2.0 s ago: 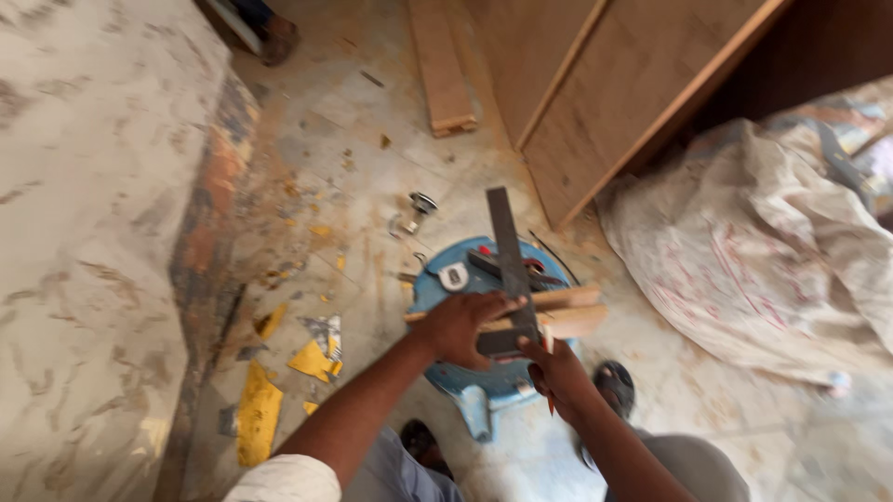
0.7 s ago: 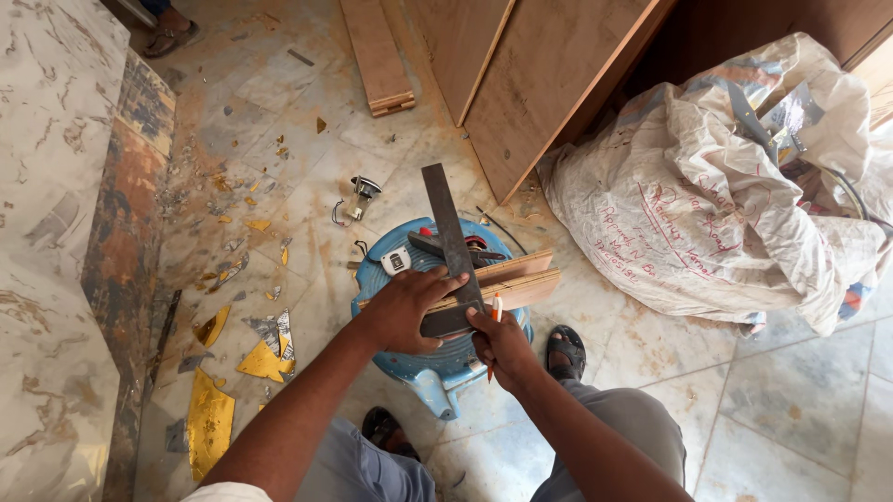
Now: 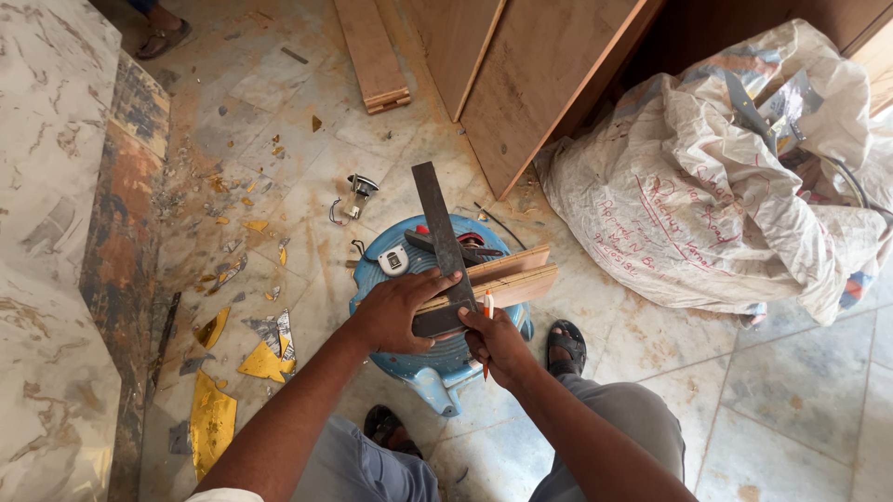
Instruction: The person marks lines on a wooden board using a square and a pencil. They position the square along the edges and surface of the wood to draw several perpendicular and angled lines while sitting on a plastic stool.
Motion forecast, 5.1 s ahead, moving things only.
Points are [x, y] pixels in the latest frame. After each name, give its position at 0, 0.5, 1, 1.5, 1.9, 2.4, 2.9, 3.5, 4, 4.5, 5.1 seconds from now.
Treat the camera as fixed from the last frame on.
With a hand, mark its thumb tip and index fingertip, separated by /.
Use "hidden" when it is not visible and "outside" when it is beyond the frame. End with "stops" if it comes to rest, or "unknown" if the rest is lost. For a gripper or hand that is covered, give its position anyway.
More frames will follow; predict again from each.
orange pencil: [487, 336] [487, 336] [487, 337] [511, 313] [503, 290] [498, 291] [503, 295] [499, 299] [497, 298] [517, 282] [510, 296]
right hand: [463, 310]/[466, 325] [463, 311]/[466, 322] [464, 312]/[467, 325] [515, 282]/[498, 299] [492, 286]/[491, 273] [488, 289]/[487, 275] [492, 292]/[489, 276] [492, 298]/[489, 284] [484, 294]/[482, 279] [528, 270]/[494, 257] [495, 298]/[492, 286]

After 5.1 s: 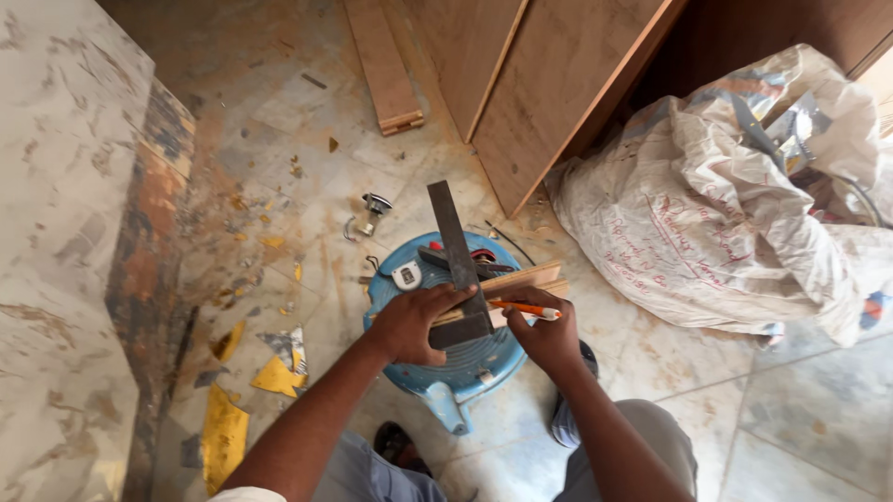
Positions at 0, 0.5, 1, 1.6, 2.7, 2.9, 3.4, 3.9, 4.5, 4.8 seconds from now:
orange pencil: [526, 308] [524, 314] [532, 316] [516, 318] [550, 322] [576, 305] [516, 327] [538, 327] [505, 330] [508, 331]
right hand: [512, 310]/[508, 298] [507, 310]/[505, 301] [516, 311]/[509, 308] [503, 318]/[500, 325] [543, 306]/[507, 308] [586, 299]/[526, 277] [488, 331]/[497, 344] [525, 307]/[501, 329] [482, 329]/[486, 343] [482, 328]/[487, 342]

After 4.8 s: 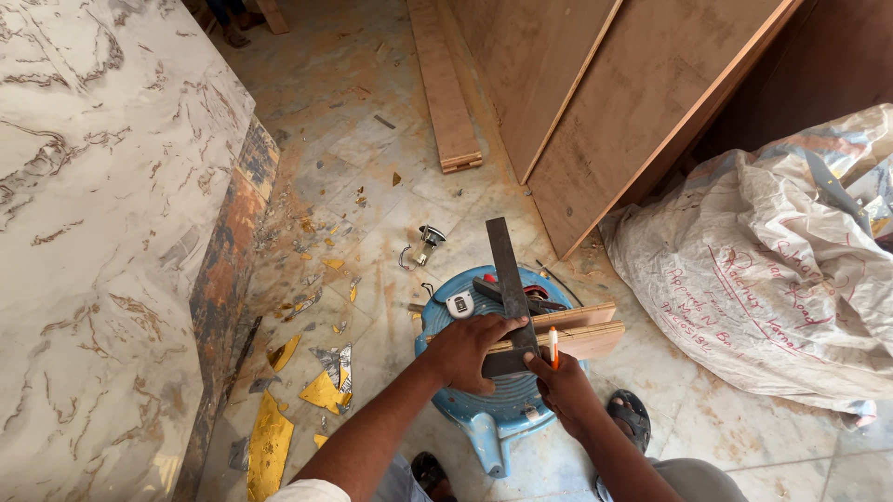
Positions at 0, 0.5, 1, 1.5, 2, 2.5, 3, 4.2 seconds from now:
orange pencil: [554, 363] [557, 363] [549, 360] [546, 361] [540, 361] stops
left hand: [485, 387]/[525, 319] [485, 388]/[524, 320] [481, 382]/[517, 316] [484, 381]/[507, 315] [478, 385]/[502, 317] [473, 381]/[497, 316] [475, 383]/[505, 316] [477, 385]/[508, 313]
right hand: [527, 356]/[532, 372] [527, 356]/[531, 369] [523, 352]/[527, 369] [516, 351]/[524, 368] stops

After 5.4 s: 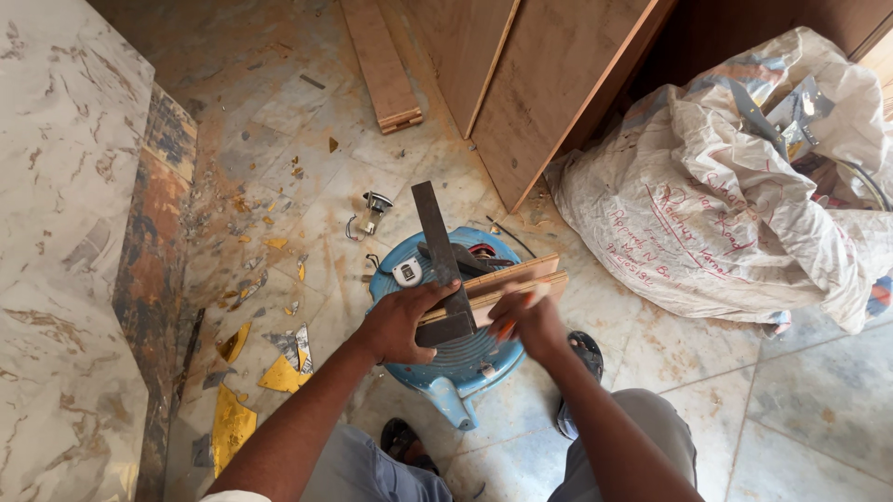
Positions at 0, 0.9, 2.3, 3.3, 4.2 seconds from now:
dark metal try square: [445, 266] [444, 265] [445, 265] [445, 265] [422, 269]
orange pencil: [519, 315] [495, 298] [510, 314] [494, 346] [475, 350]
left hand: [431, 352]/[456, 281] [430, 355]/[456, 280] [431, 353]/[457, 279] [428, 351]/[454, 279] [413, 356]/[424, 278]
right hand: [511, 290]/[496, 310] [487, 302]/[480, 282] [498, 306]/[492, 302] [464, 322]/[469, 336] [441, 327]/[442, 340]

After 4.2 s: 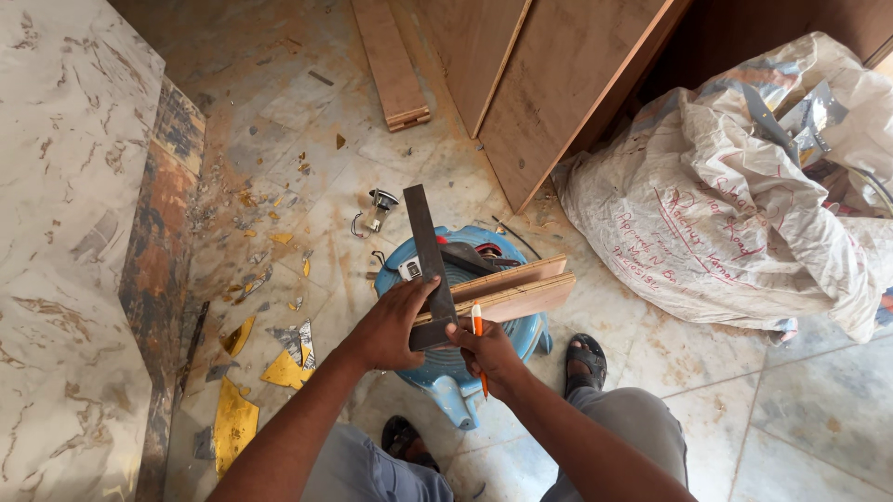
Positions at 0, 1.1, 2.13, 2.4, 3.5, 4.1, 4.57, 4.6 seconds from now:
orange pencil: [481, 350] [484, 345] [483, 346] [490, 325] [489, 303] [489, 307] stops
right hand: [449, 327]/[449, 340] [454, 323]/[462, 336] [451, 324]/[451, 337] [473, 320]/[472, 336] [478, 296]/[475, 289] [482, 298]/[480, 301] stops

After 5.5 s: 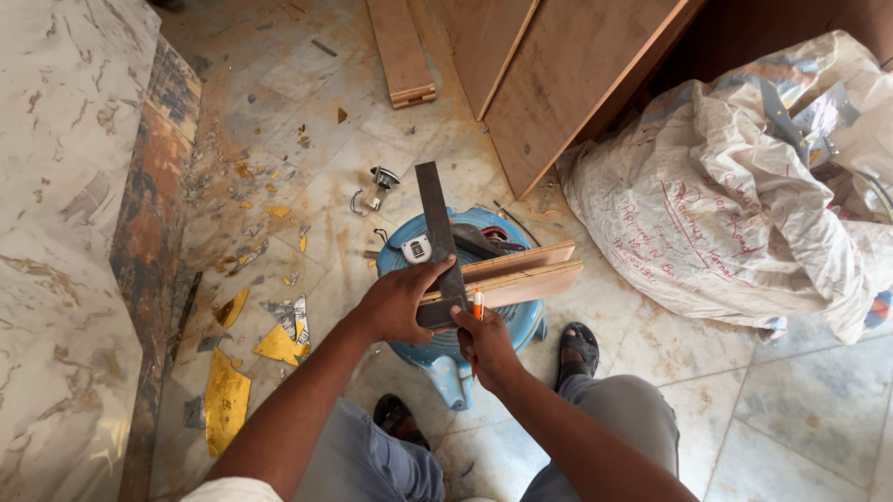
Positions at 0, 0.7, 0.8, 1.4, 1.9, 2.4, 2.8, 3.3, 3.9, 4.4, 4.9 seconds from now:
orange pencil: [476, 332] [471, 332] [471, 331] [468, 332] [468, 332] [468, 333] [469, 333] [497, 290] [476, 290] [475, 288] [481, 294]
left hand: [426, 335]/[450, 255] [418, 336]/[440, 259] [418, 335]/[440, 259] [413, 340]/[437, 261] stops
right hand: [454, 309]/[453, 325] [442, 313]/[443, 324] [442, 315]/[441, 324] [435, 317]/[434, 321] [437, 317]/[436, 323] [439, 317]/[439, 322] [439, 317]/[438, 324] [506, 272]/[486, 290] [466, 293]/[463, 275] [465, 289]/[464, 273] [472, 288]/[469, 281]

